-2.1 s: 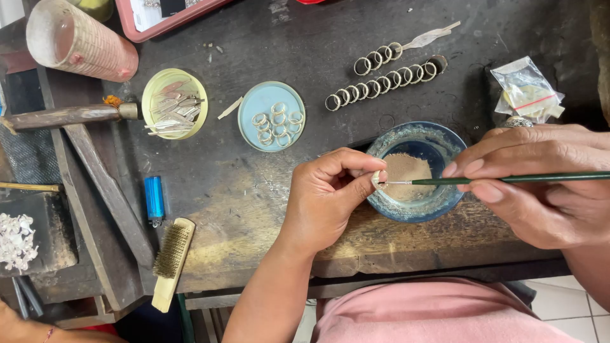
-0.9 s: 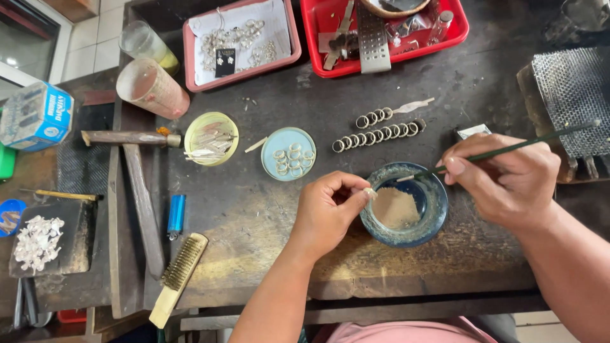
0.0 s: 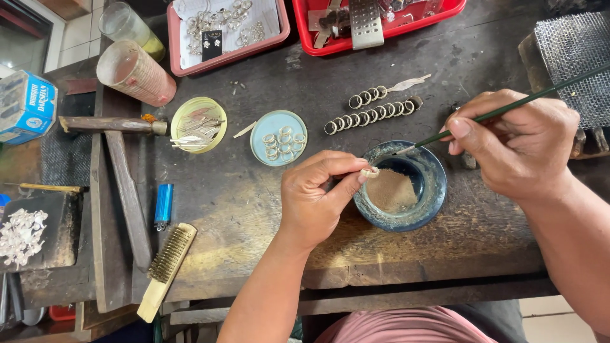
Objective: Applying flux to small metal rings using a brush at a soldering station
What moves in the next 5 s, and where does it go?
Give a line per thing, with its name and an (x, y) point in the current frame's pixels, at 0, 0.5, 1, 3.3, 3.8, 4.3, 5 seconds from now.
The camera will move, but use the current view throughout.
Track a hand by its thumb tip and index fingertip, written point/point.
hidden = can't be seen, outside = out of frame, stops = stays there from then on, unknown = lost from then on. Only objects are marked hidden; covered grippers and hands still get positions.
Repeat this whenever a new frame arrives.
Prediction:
small silver ring: (370, 172) (369, 178) (370, 179) (365, 168) (367, 139) (372, 151) (376, 153)
thin green paintbrush: (503, 109) (482, 150) (478, 154) (507, 196) (493, 77) (513, 78) (508, 112)
left hand: (367, 172)/(367, 167) (369, 177)/(372, 172) (370, 179)/(373, 172) (365, 172)/(363, 171) (369, 146)/(367, 143) (370, 156)/(369, 153) (375, 157)/(375, 151)
right hand: (451, 115)/(453, 125) (448, 154)/(447, 150) (439, 161)/(438, 153) (444, 189)/(445, 186) (463, 75)/(465, 88) (451, 96)/(458, 115) (454, 106)/(465, 114)

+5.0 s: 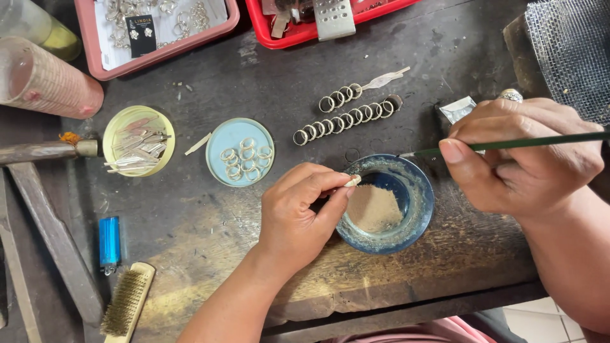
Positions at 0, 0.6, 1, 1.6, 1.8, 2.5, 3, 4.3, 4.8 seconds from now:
small silver ring: (353, 181) (355, 185) (362, 191) (347, 183) (352, 190) (354, 190) (354, 192) (350, 183) (353, 185)
thin green paintbrush: (515, 144) (492, 150) (501, 144) (486, 141) (471, 150) (425, 146) (494, 220) (457, 115) (459, 115)
left hand: (352, 184)/(352, 180) (354, 187)/(352, 183) (357, 193)/(356, 188) (349, 188)/(347, 183) (349, 191)/(350, 188) (353, 193)/(353, 189) (352, 196)/(354, 195) (348, 186)/(348, 184) (351, 187)/(351, 185)
right hand: (448, 134)/(458, 139) (449, 143)/(460, 143) (448, 131)/(459, 132) (435, 144)/(446, 148) (434, 150)/(444, 153) (407, 175)/(414, 179) (434, 225)/(432, 219) (415, 138)/(413, 141) (417, 137)/(419, 141)

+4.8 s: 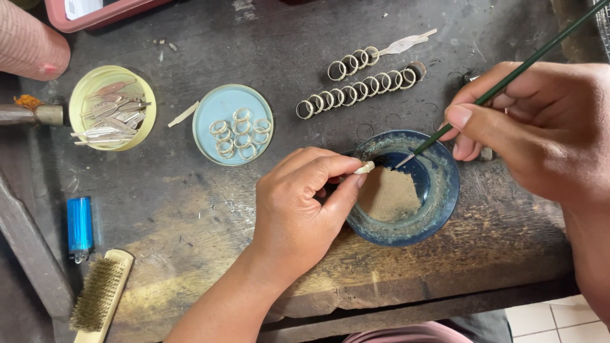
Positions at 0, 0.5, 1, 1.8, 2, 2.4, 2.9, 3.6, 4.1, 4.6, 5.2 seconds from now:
thin green paintbrush: (505, 82) (510, 163) (505, 168) (503, 177) (506, 178) (510, 111) (511, 102) (524, 123) (518, 180) (518, 181) (518, 106)
right hand: (446, 109)/(448, 115) (493, 166)/(475, 151) (472, 171)/(461, 155) (470, 176)/(460, 164) (470, 178)/(460, 164) (461, 127)/(456, 128) (441, 128)/(442, 134) (479, 138)/(471, 130) (473, 179)/(466, 164) (473, 181)/(464, 168) (446, 130)/(449, 134)

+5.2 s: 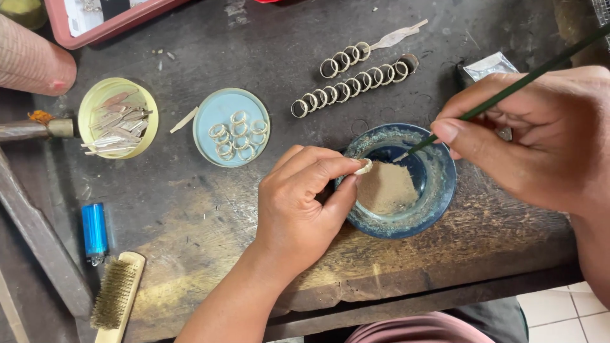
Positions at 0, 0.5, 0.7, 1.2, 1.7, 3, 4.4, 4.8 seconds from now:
thin green paintbrush: (505, 93) (508, 95) (503, 146) (489, 187) (488, 188) (482, 190) (470, 116) (508, 134)
left hand: (357, 171)/(362, 165) (359, 172)/(360, 169) (359, 172)/(360, 175) (361, 177)/(358, 185) (360, 178)/(359, 186) (360, 179)/(356, 185) (354, 180)/(355, 172) (354, 178)/(350, 183)
right hand: (435, 121)/(439, 124) (441, 121)/(444, 128) (471, 153)/(463, 138) (455, 182)/(445, 171) (455, 187)/(445, 171) (454, 187)/(446, 173) (424, 163)/(429, 158) (522, 122)/(509, 120)

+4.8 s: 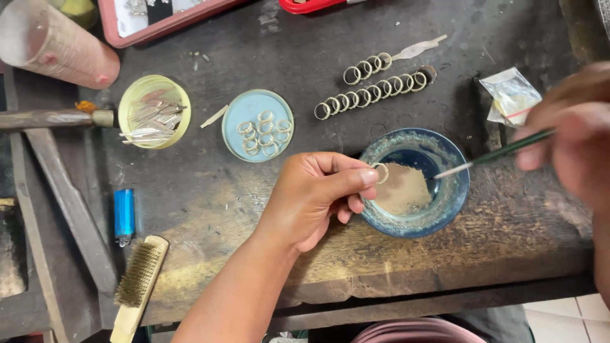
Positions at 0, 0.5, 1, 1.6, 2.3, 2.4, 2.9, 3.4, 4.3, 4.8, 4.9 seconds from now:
thin green paintbrush: (524, 142) (512, 84) (503, 84) (505, 82) (498, 175) (497, 176) (492, 173) (493, 173) (504, 92) (513, 97) (512, 124)
left hand: (376, 175)/(372, 180) (371, 168)/(371, 179) (371, 168)/(368, 183) (371, 169)/(366, 184) (370, 164)/(363, 182) (370, 164)/(363, 182) (370, 164)/(364, 182) (370, 163)/(364, 183) (374, 173)/(381, 183) stops
right hand: (539, 130)/(526, 129) (459, 108)/(459, 111) (450, 109)/(450, 112) (450, 107)/(453, 114) (464, 176)/(455, 157) (462, 177)/(453, 158) (456, 174)/(446, 156) (460, 175)/(450, 157) (454, 111)/(455, 118) (464, 110)/(466, 115) (481, 132)/(476, 126)

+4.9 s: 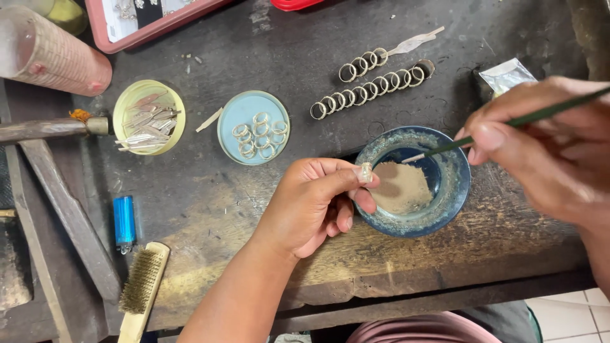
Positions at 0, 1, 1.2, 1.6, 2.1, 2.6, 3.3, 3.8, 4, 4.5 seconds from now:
small silver ring: (366, 172) (366, 171) (367, 172) (367, 172) (366, 172) (370, 170) (374, 164) (377, 164) (377, 163) (383, 184)
thin green paintbrush: (511, 123) (493, 176) (493, 177) (492, 179) (512, 149) (521, 147) (510, 172) (505, 174) (508, 164) (521, 95)
left hand: (366, 174)/(376, 184) (365, 172)/(375, 184) (366, 172)/(374, 185) (366, 173)/(375, 185) (362, 171)/(363, 183) (365, 171)/(364, 178) (371, 172)/(371, 172) (373, 173)/(372, 173) (374, 172)/(373, 172) (368, 178)/(376, 176)
right hand: (478, 132)/(473, 125) (455, 182)/(449, 160) (459, 182)/(449, 160) (458, 181)/(450, 162) (516, 149)/(493, 140) (513, 146)/(490, 146) (482, 178)/(470, 161) (477, 178)/(469, 161) (503, 168)/(479, 160) (467, 112)/(470, 118)

